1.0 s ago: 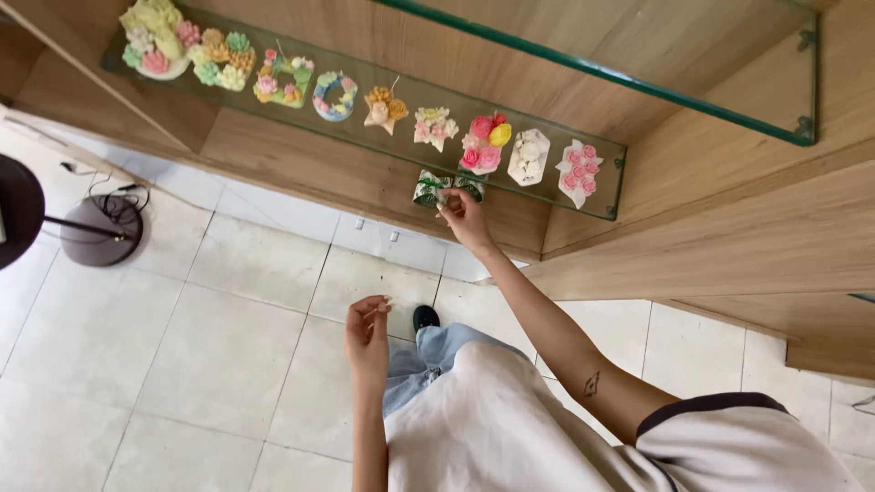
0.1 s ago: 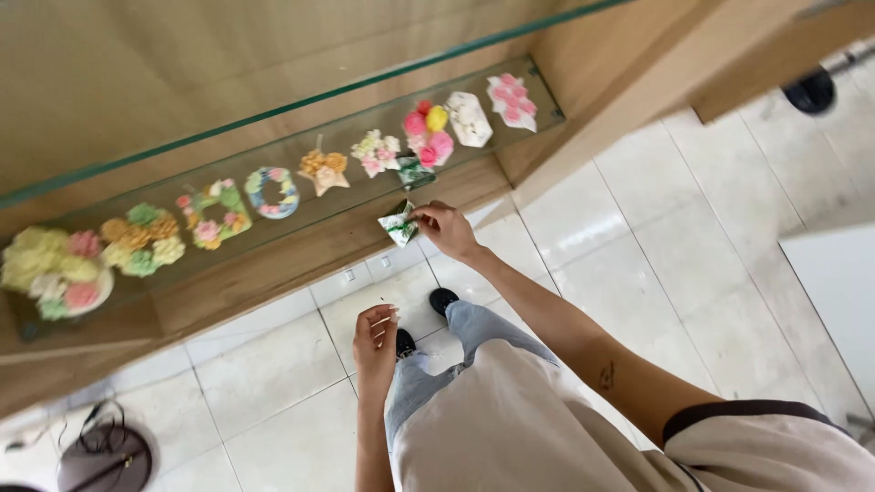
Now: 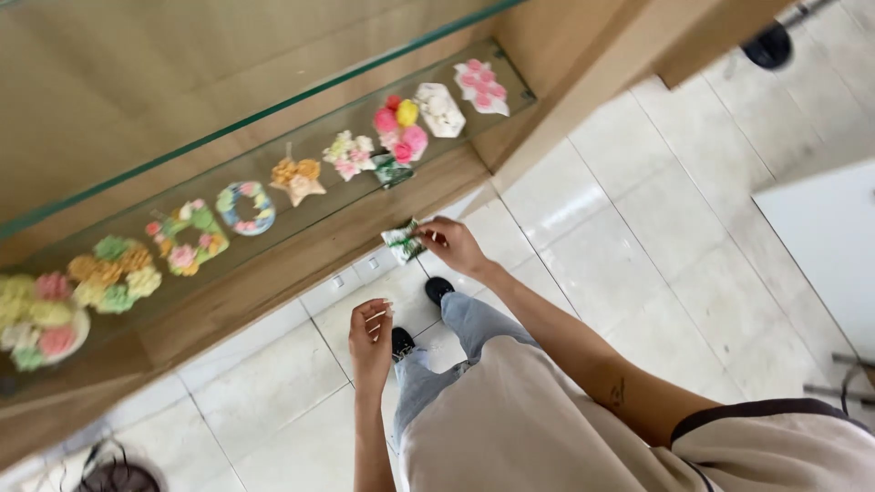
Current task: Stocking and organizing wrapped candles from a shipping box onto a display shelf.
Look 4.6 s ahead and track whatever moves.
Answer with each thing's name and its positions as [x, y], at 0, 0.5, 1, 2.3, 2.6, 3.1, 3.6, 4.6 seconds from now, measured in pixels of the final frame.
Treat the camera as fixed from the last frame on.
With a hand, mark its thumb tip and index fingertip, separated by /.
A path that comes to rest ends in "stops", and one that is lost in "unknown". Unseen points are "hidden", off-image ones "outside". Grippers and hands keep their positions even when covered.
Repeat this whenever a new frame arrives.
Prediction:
green and white wrapped candle with ribbon: [403, 242] [493, 251] [707, 219] outside outside outside outside outside
left hand: [389, 311]/[382, 303] [502, 288]/[468, 232] [688, 247]/[677, 195] [868, 122]/outside outside outside outside outside
right hand: [424, 240]/[414, 233] [515, 262]/[508, 250] [730, 233]/[725, 225] outside outside outside outside outside

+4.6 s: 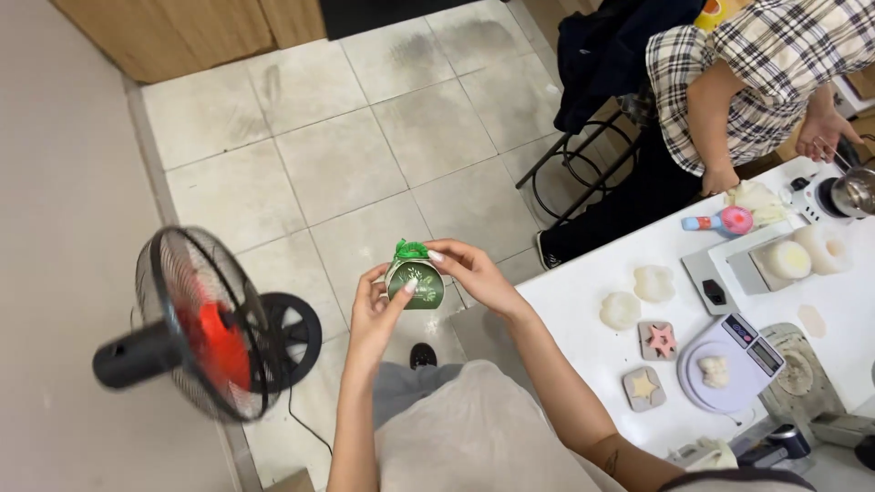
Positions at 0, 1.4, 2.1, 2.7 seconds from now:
green and white wrapped candle with ribbon: [414, 277] outside outside outside
left hand: [410, 292]/[396, 270] outside outside outside
right hand: [440, 261]/[425, 253] outside outside outside

